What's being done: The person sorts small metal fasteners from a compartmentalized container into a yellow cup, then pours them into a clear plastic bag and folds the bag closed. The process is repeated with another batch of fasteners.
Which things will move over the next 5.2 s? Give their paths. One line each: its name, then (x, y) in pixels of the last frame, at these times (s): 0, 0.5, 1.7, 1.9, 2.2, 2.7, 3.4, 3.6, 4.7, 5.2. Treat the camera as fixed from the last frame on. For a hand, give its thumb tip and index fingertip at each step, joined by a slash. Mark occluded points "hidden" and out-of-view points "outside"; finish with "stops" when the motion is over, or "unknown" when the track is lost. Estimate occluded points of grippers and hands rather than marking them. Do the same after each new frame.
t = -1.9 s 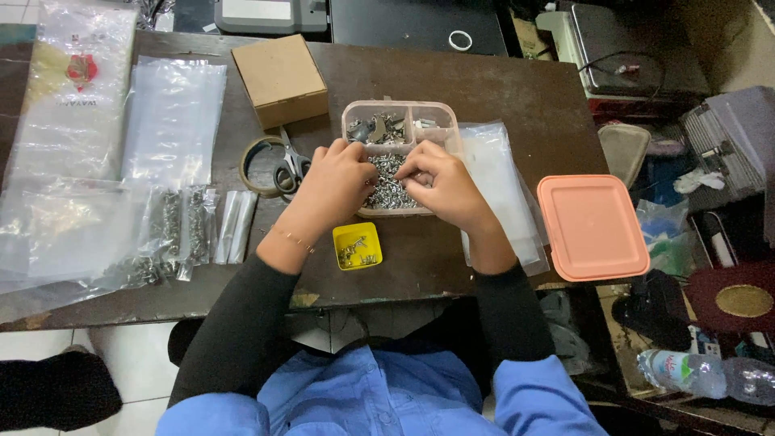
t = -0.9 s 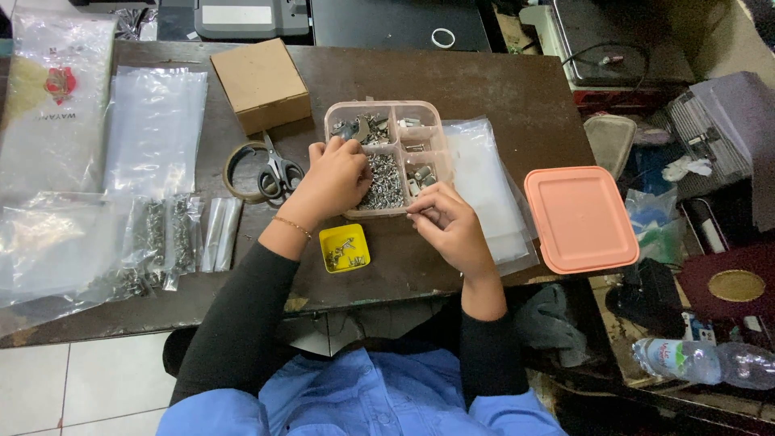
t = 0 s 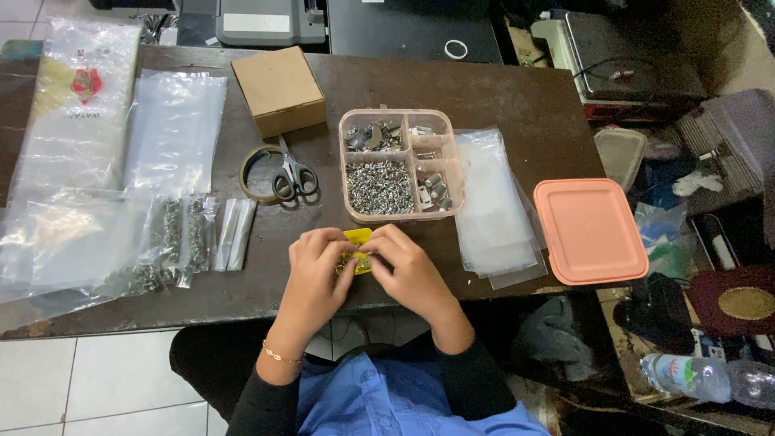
small metal fastener: hidden hidden hidden hidden (388, 192) (357, 235) hidden hidden hidden hidden
left hand: (352, 260)/(352, 256) (342, 264)/(333, 240) (335, 261)/(328, 240) stops
right hand: (370, 256)/(362, 253) (395, 187)/(382, 188) (390, 199)/(383, 198) (389, 195)/(381, 194) (391, 194)/(384, 188) (372, 240)/(358, 234) (388, 204)/(380, 194) (388, 200)/(382, 193) (366, 216)/(363, 211) (390, 195)/(382, 197)

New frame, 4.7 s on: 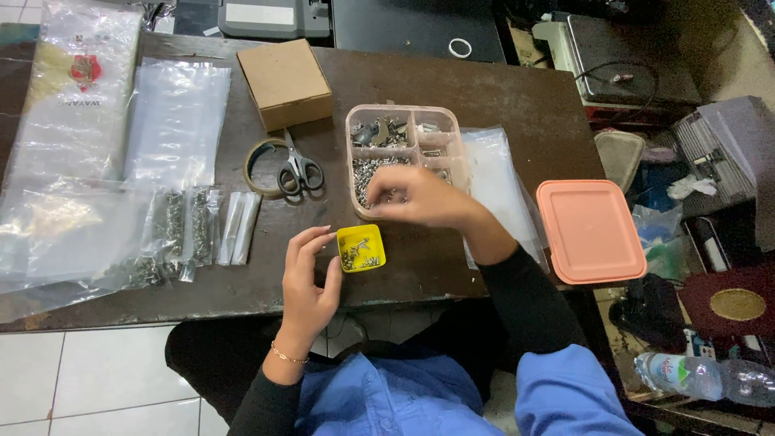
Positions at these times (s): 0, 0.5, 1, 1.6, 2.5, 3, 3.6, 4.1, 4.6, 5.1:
small metal fastener: hidden hidden hidden (398, 177) (397, 176) (366, 238) hidden hidden hidden hidden
small metal fastener: hidden hidden hidden hidden hidden hidden hidden hidden (387, 182) (368, 243)
right hand: (373, 213)/(370, 207) (394, 192)/(386, 194) (396, 194)/(388, 193) (402, 185)/(398, 173) (401, 184)/(396, 169) (374, 240)/(361, 231) (398, 192)/(393, 188) (396, 190)/(389, 191) (393, 187)/(385, 178) (374, 245)/(359, 237)

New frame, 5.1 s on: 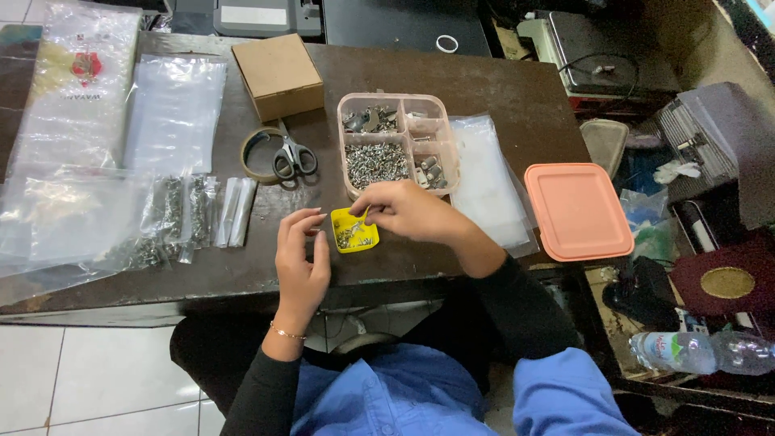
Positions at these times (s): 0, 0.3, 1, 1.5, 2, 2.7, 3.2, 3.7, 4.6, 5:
small metal fastener: hidden hidden hidden hidden hidden hidden hidden hidden (383, 176) (362, 204)
right hand: (367, 220)/(353, 213) (392, 161)/(381, 162) (383, 179)/(378, 179) (383, 180)/(379, 181) (357, 231)/(350, 232) (383, 179)/(377, 178) (385, 180)/(381, 178) (390, 181)/(384, 181) (386, 177)/(382, 173) (366, 203)/(359, 199)

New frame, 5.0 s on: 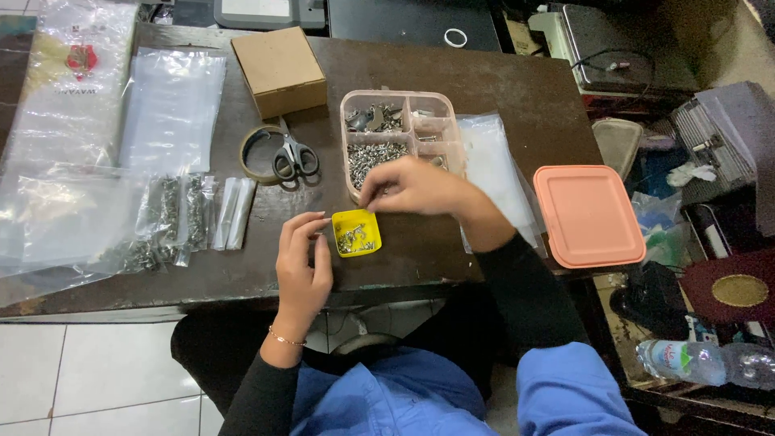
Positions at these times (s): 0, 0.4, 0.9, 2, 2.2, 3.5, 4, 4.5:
left hand: (317, 235)/(327, 222) (315, 235)/(325, 223) (316, 235)/(326, 223) (371, 181)/(372, 177) (371, 178)/(370, 174) (368, 164)/(369, 164) stops
right hand: (369, 208)/(361, 204) (398, 169)/(385, 167) (395, 175)/(388, 175) (394, 183)/(385, 180) (393, 177)/(386, 176) (365, 212)/(353, 205) (397, 179)/(389, 182) (377, 195)/(369, 186)

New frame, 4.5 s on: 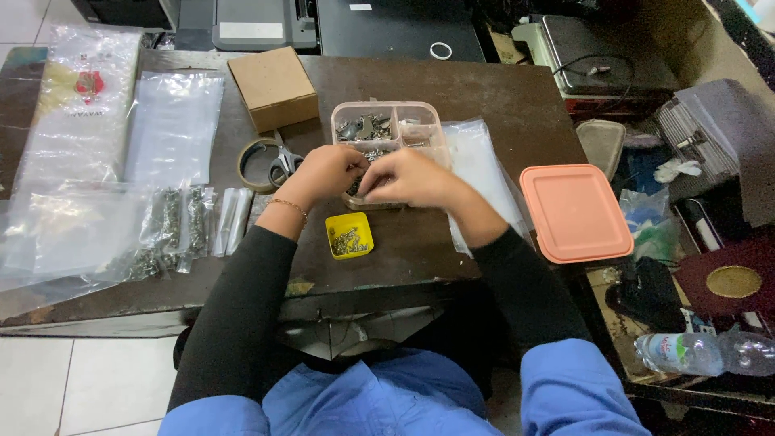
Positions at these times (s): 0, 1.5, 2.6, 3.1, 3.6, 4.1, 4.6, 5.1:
right hand: (368, 197)/(360, 189) (364, 220)/(355, 217) (385, 184)/(379, 178) (382, 189)/(377, 180) (382, 173)/(378, 165) (388, 188)/(381, 189) stops

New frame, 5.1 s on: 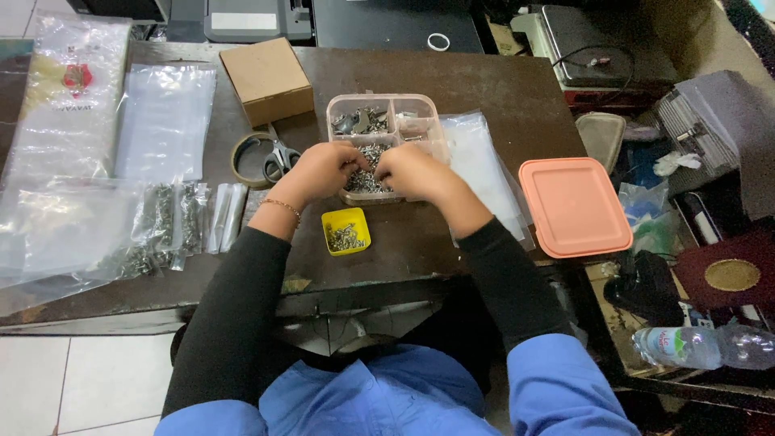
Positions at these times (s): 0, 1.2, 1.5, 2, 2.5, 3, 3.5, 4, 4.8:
right hand: (385, 181)/(376, 179) (377, 172)/(368, 169) (382, 183)/(373, 181) (382, 190)/(374, 184) (382, 178)/(378, 175) (376, 189)/(372, 178) (386, 183)/(379, 179) (386, 176)/(385, 183) (356, 213)/(353, 208)

